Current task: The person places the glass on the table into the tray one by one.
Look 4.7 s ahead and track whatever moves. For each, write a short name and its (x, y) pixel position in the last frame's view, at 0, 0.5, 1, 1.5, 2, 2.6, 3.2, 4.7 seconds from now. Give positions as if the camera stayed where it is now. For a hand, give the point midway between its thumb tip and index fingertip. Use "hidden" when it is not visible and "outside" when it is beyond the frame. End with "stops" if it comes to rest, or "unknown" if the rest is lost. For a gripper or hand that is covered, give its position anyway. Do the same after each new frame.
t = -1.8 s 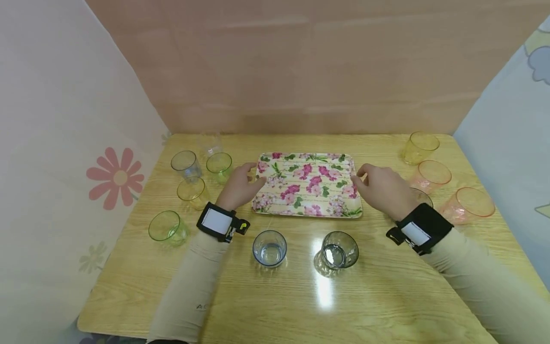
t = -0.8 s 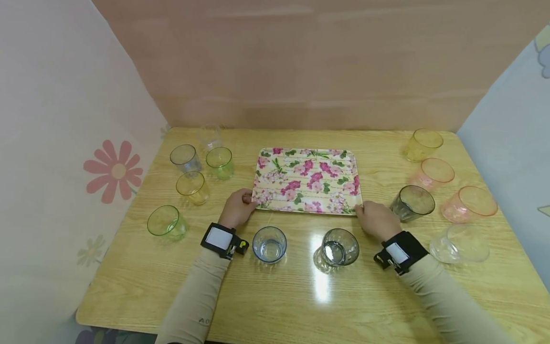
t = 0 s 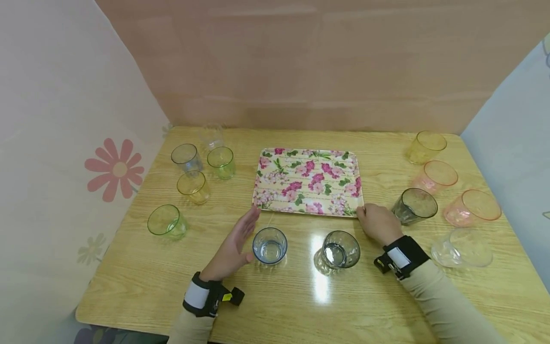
blue translucent glass: (270, 247) (270, 248) (270, 247) (267, 235) (270, 182) (274, 157) (271, 155) (271, 150)
left hand: (256, 228) (276, 249) (277, 249) (275, 237) (277, 181) (280, 153) (275, 151) (273, 144)

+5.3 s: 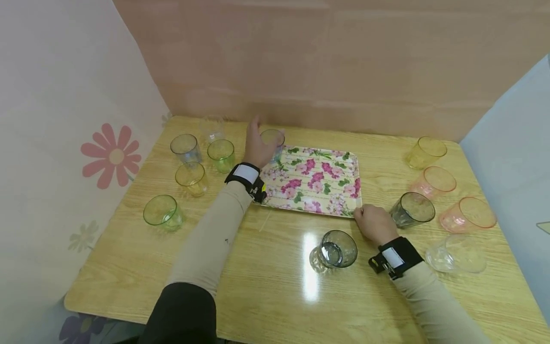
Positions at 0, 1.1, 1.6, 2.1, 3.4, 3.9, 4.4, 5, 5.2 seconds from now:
dark gray translucent glass: (337, 250) (337, 250) (336, 250) (330, 243) (270, 170) (268, 166) stops
left hand: (275, 121) (342, 241) (346, 253) (341, 246) (275, 166) (273, 163) (273, 162) (260, 155) (253, 153)

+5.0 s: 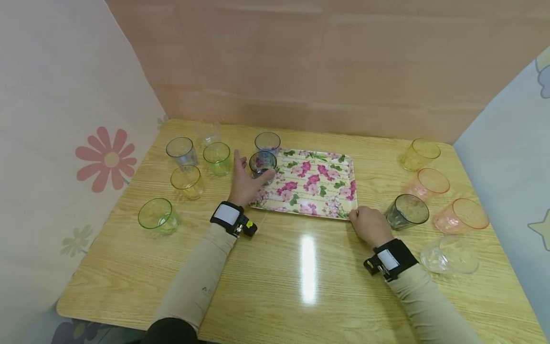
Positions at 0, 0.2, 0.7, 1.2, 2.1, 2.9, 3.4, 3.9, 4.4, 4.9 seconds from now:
green translucent glass: (159, 216) (159, 216) (159, 216) (159, 216) (159, 216) (156, 216) (161, 211) (209, 196) (250, 190) (258, 190)
left hand: (255, 158) (248, 155) (211, 169) (142, 192) (152, 211) (159, 212) (165, 208) (217, 195) (257, 187) (265, 186)

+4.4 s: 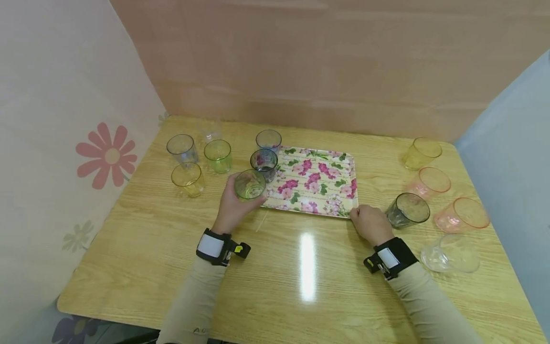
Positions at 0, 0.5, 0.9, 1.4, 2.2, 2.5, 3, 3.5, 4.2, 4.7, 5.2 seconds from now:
left hand: (259, 185) (266, 184) (265, 184) (264, 184) (241, 173) (234, 169) (252, 177) stops
right hand: (364, 218) (364, 218) (364, 218) (364, 218) (364, 218) (363, 218) (364, 217) (364, 217) (362, 219) (385, 219) (459, 225)

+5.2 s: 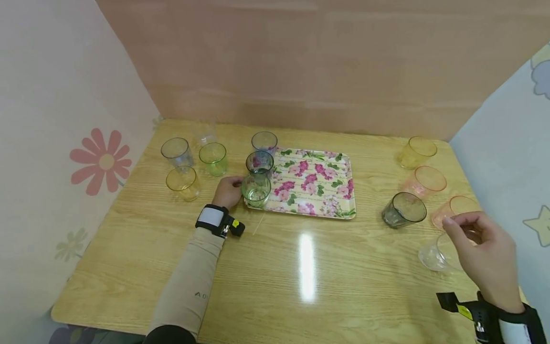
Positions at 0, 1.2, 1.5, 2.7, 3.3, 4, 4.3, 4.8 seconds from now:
clear colorless glass: (444, 253) (448, 254) (448, 254) (459, 227) (399, 187) (329, 169) (317, 162) (301, 150)
right hand: (455, 224) (469, 251) (465, 251) (464, 223) (404, 183) (333, 166) (321, 161) (307, 148)

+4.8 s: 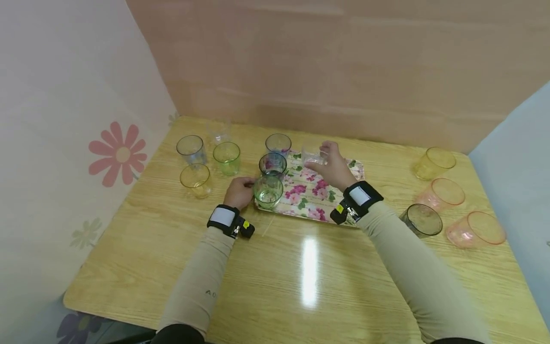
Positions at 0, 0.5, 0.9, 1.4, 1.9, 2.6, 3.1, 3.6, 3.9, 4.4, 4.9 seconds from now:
clear colorless glass: (315, 154) (306, 155) stops
right hand: (321, 153) (313, 153) (310, 151) (310, 149) (314, 144) (345, 158) (401, 189) (443, 207) (436, 212) (431, 218) (423, 219)

